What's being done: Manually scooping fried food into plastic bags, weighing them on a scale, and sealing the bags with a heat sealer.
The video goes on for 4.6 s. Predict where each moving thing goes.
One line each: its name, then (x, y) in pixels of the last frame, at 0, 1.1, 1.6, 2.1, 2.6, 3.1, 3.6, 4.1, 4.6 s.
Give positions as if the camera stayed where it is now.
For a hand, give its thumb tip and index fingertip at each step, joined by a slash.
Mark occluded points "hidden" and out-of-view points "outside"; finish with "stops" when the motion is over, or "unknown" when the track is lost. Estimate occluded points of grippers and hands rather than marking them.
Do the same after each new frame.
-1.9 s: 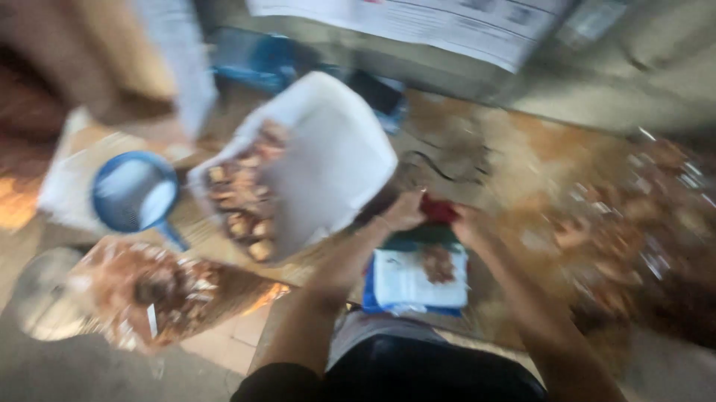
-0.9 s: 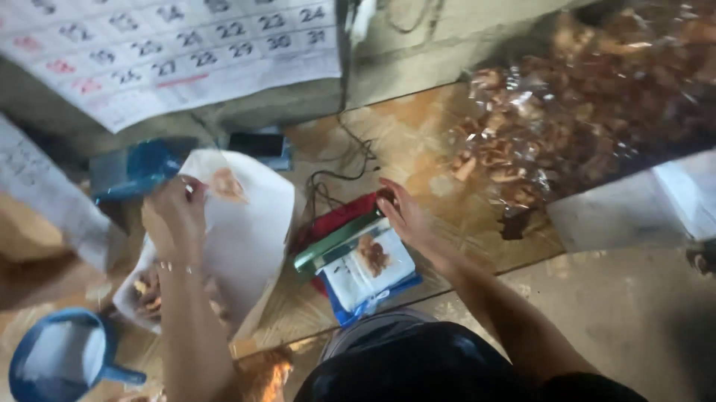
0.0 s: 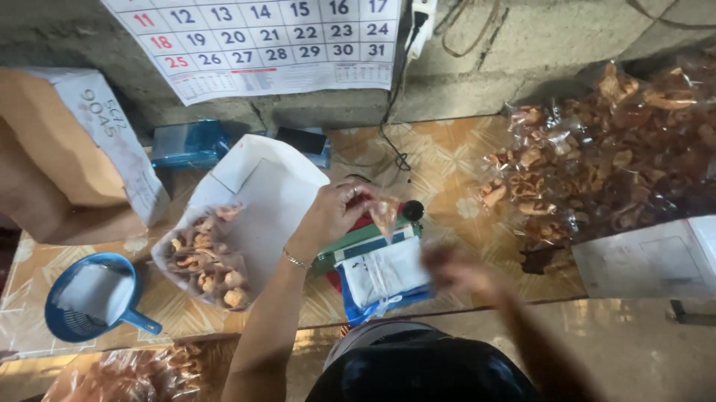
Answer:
small clear bag of fried snacks: (383, 212) (391, 255) (385, 256) (385, 248) (403, 283) (389, 258) (385, 249) stops
left hand: (378, 203)/(376, 196) (397, 291)/(400, 258) (393, 288)/(393, 250) (378, 262)/(376, 263) (379, 261)/(377, 250) (372, 241)/(370, 232) (375, 214)/(376, 217) (377, 219)/(371, 211) (236, 219)/(211, 211)
right hand: (456, 267)/(435, 257) (414, 232)/(410, 233) (406, 258)/(408, 258) (406, 257)/(411, 260) (416, 254)/(413, 250) (399, 242)/(393, 243) (416, 206)/(418, 201) (407, 218)/(405, 217) (403, 204)/(402, 203)

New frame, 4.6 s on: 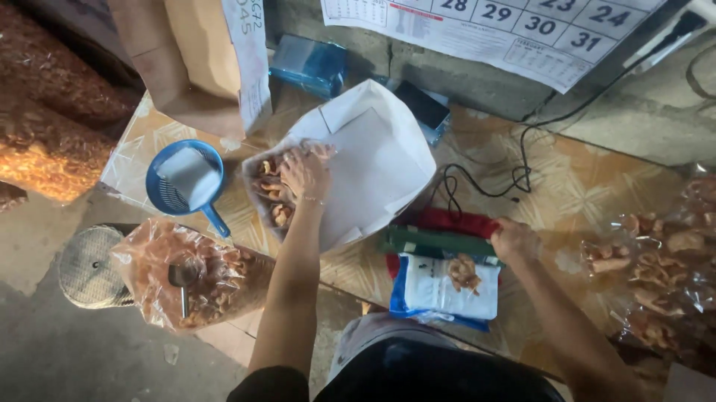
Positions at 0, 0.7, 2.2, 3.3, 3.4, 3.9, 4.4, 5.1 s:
small clear bag of fried snacks: (317, 153) (441, 219) (469, 292) (461, 296) (458, 289) (467, 278) stops
small clear bag of fried snacks: hidden hidden (289, 159) (289, 159) (289, 159) (289, 159) (289, 159) (269, 167)
left hand: (324, 170)/(305, 154) (427, 193)/(423, 181) (460, 341)/(494, 266) (452, 267)/(453, 257) (452, 255)/(453, 239) (459, 216)/(460, 221) (450, 231)/(463, 216) (301, 157)/(287, 145)
right hand: (498, 229)/(495, 224) (464, 275)/(464, 264) (480, 301)/(484, 301) (473, 272)/(477, 276) (475, 270)/(476, 273) (514, 242)/(513, 239) (489, 225)/(485, 219) (495, 224)/(495, 217)

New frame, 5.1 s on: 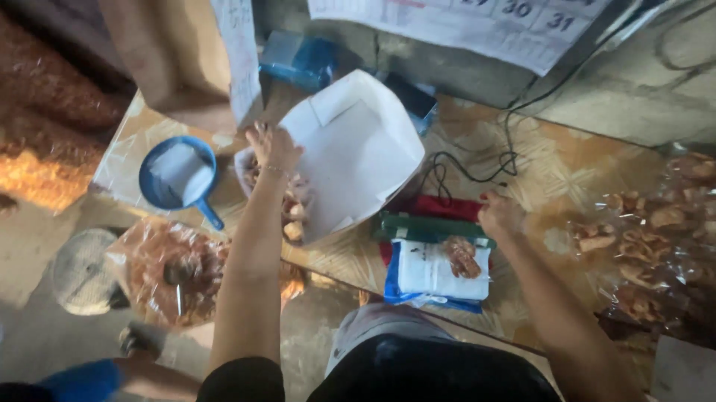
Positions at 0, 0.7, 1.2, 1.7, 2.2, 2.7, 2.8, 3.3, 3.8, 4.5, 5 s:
green heat sealer with black knob: (434, 229) (445, 242) (445, 242) (445, 242) (445, 242) (445, 242) (445, 242) (445, 242) (445, 242) (445, 242) (444, 230)
small clear bag of fried snacks: (264, 160) (421, 170) (490, 216) (503, 246) (510, 272) (491, 259) (484, 260) (499, 277) (471, 268) (466, 318) (460, 266)
left hand: (296, 147)/(281, 136) (415, 138)/(418, 132) (510, 201)/(519, 202) (490, 297)/(524, 268) (504, 314)/(520, 278) (484, 311)/(499, 285) (482, 313)/(490, 286) (482, 313)/(504, 279) (452, 286)/(464, 269) (459, 284)/(459, 275) (445, 236)/(446, 227)
right hand: (488, 207)/(488, 201) (458, 262)/(459, 266) (635, 287)/(633, 255) (533, 241)/(535, 200) (531, 276)/(530, 260) (581, 264)/(592, 259) (521, 285)/(527, 283) (541, 275)/(524, 271) (485, 276)/(493, 277) (504, 299)/(505, 293) (470, 254)/(466, 253)

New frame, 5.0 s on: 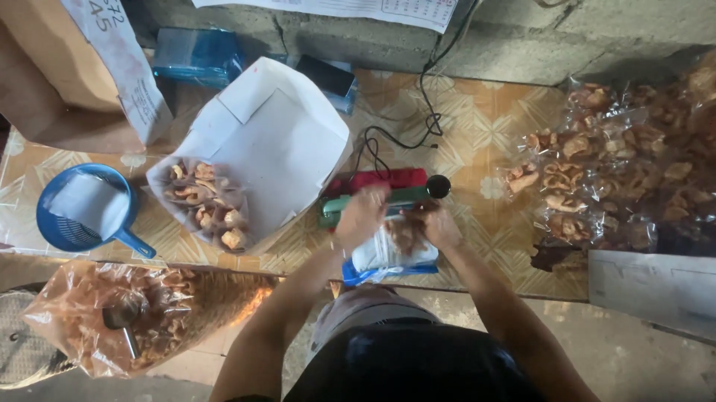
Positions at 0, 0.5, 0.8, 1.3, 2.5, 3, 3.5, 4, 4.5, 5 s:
green heat sealer with black knob: (380, 202) (392, 204) (394, 196) (375, 201) (376, 225) stops
small clear bag of fried snacks: (202, 174) (202, 174) (202, 174) (202, 174) (377, 153) (438, 216) (437, 199) (435, 237) (398, 237) (398, 232)
left hand: (386, 209)/(385, 199) (394, 172)/(395, 176) (395, 183)/(393, 168) (328, 142)/(332, 139) (370, 141)/(368, 126) (442, 196)/(443, 191) (433, 233)/(442, 224) (448, 245)/(464, 229) (403, 278)/(418, 203) (377, 238)/(375, 232)
right hand: (413, 220)/(409, 220) (457, 170)/(458, 167) (414, 170)/(412, 165) (424, 173)/(418, 165) (411, 231)/(414, 217) (475, 207)/(507, 146) (475, 165)/(457, 142) (439, 234)/(440, 222) (409, 243)/(412, 238) (420, 238)/(420, 237)

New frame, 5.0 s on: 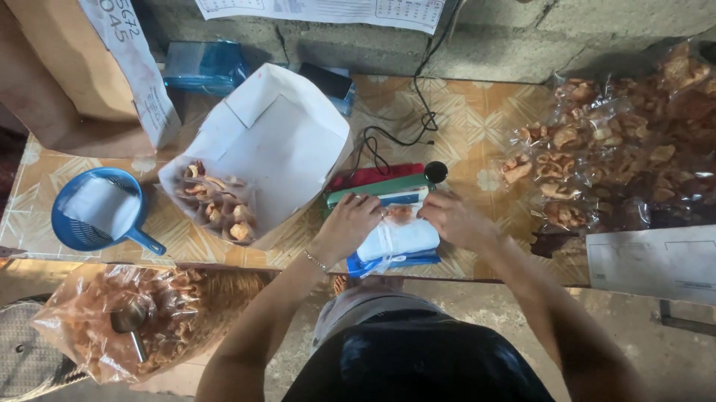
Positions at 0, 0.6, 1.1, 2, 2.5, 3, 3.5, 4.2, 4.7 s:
green heat sealer with black knob: (378, 190) (378, 190) (393, 180) (384, 178) (374, 193) (390, 195) (380, 192) stops
small clear bag of fried snacks: (401, 212) (409, 236) (406, 222) (403, 212) (400, 213) (402, 215) (402, 215) (706, 149) hidden
small clear bag of fried snacks: (218, 186) (218, 186) (218, 186) (218, 186) (218, 186) (218, 186) (212, 189) (401, 137) (421, 172)
left hand: (380, 220)/(379, 215) (389, 217)/(391, 201) (386, 174)/(384, 157) (387, 175)/(378, 167) (407, 217)/(403, 200) (344, 180)/(337, 173) (230, 176)/(229, 172) (405, 147)/(408, 119) (424, 219)/(443, 156)
right hand: (422, 219)/(422, 220) (419, 214)/(417, 216) (414, 202)/(408, 203) (417, 169)/(414, 161) (422, 171)/(415, 166) (425, 167)/(423, 160) (443, 175)/(446, 159) (657, 180)/(632, 179) (424, 157)/(428, 146)

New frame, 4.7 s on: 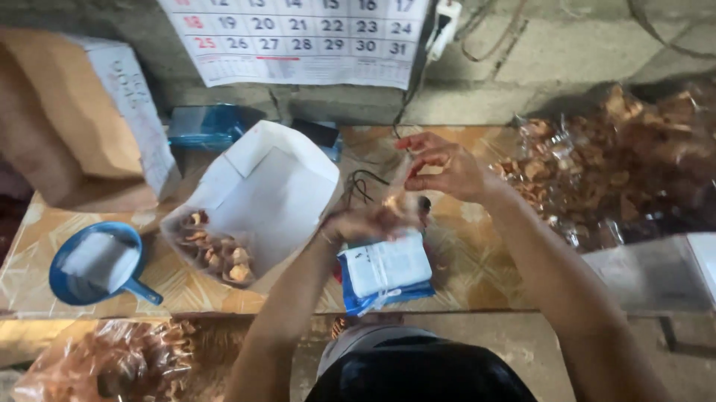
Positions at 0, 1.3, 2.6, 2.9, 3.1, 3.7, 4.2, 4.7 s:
small clear bag of fried snacks: (403, 201) (370, 261) (410, 268) (403, 277) (398, 270) (397, 249) stops
left hand: (409, 242)/(420, 186) (384, 264)/(373, 232) (395, 265)/(395, 266) (381, 260)/(388, 244) (377, 253)/(382, 242) (378, 214)/(379, 211) (373, 222)/(378, 206) (268, 197)/(264, 178)
right hand: (404, 188)/(407, 178) (392, 248)/(379, 235) (428, 266)/(425, 262) (413, 251)/(411, 253) (410, 251)/(410, 250) (423, 224)/(413, 217) (406, 212)/(403, 213) (409, 198)/(407, 196)

